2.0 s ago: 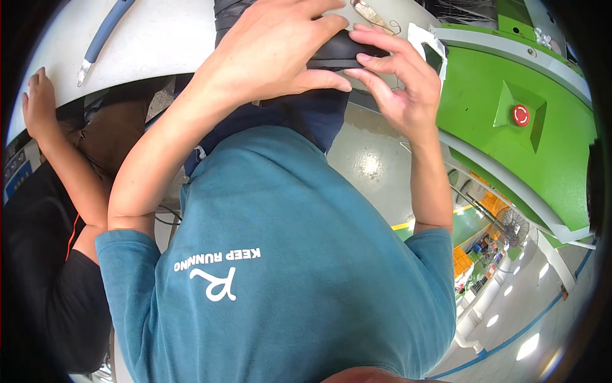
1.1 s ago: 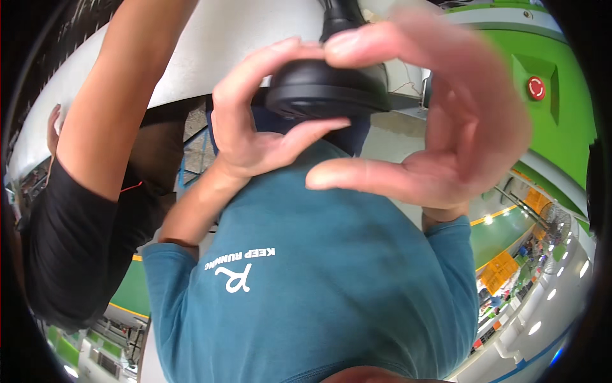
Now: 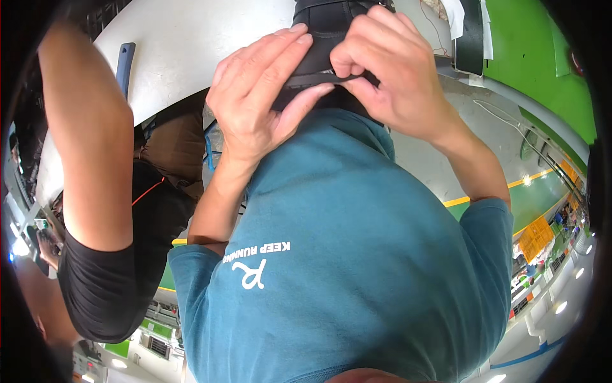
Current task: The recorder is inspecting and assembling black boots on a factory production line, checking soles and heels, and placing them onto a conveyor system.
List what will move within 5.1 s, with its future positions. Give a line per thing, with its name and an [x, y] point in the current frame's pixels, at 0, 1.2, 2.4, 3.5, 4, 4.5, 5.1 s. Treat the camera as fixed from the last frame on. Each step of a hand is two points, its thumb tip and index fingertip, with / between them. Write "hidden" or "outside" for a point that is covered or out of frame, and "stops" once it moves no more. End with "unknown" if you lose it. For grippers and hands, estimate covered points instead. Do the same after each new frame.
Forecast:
black quilted boot with buckles: [323, 46] [334, 16] outside [298, 30] [293, 39] [292, 45] [296, 22]
knife with beige tape-wrapped handle: outside outside outside [408, 8] [374, 31] [353, 25] [431, 27]
left hand: [320, 83]/[306, 40] [334, 54]/[322, 20] [274, 68]/[250, 25] [324, 81]/[337, 3] [326, 80]/[334, 3] [327, 78]/[334, 7] [322, 67]/[318, 8]
right hand: [351, 80]/[342, 59] [354, 70]/[359, 18] [318, 88]/[307, 1] [384, 1]/outside outside/[414, 2] outside/[392, 8] outside

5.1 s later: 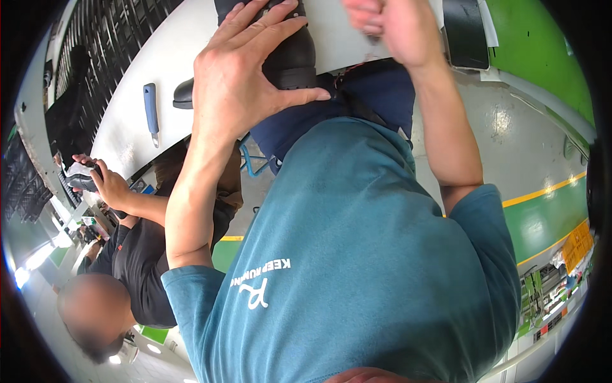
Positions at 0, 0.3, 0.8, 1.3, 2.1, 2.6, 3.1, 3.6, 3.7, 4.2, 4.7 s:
black quilted boot with buckles: [282, 46] [267, 8] outside outside [223, 12] [169, 17] hidden hidden hidden hidden hidden
knife with beige tape-wrapped handle: [372, 34] outside stops
left hand: [308, 90]/[288, 33] [316, 80]/[293, 14] [325, 94]/[307, 20] [302, 109]/[271, 69] [308, 59]/[280, 34] [206, 38]/[194, 30] unknown
right hand: outside outside outside outside [261, 106]/[240, 32] [335, 2]/outside [335, 9]/outside [331, 10]/outside [335, 9]/outside unknown

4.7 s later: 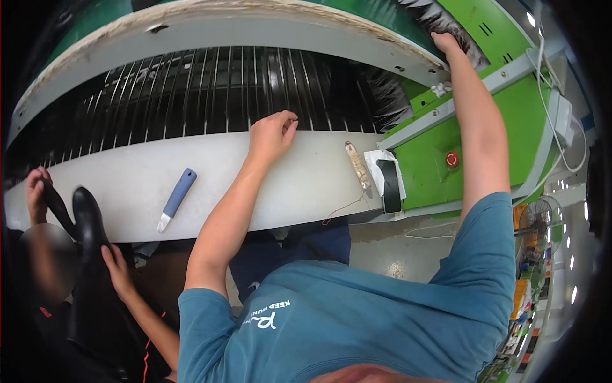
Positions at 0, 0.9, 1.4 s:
black rubber sole: hidden [286, 162] [267, 162]
left hand: [292, 123]/[292, 118] [274, 113]/[286, 114] [274, 122]/[265, 114]
right hand: [430, 32]/[436, 35] [302, 123]/[296, 104] [328, 114]/[331, 91]

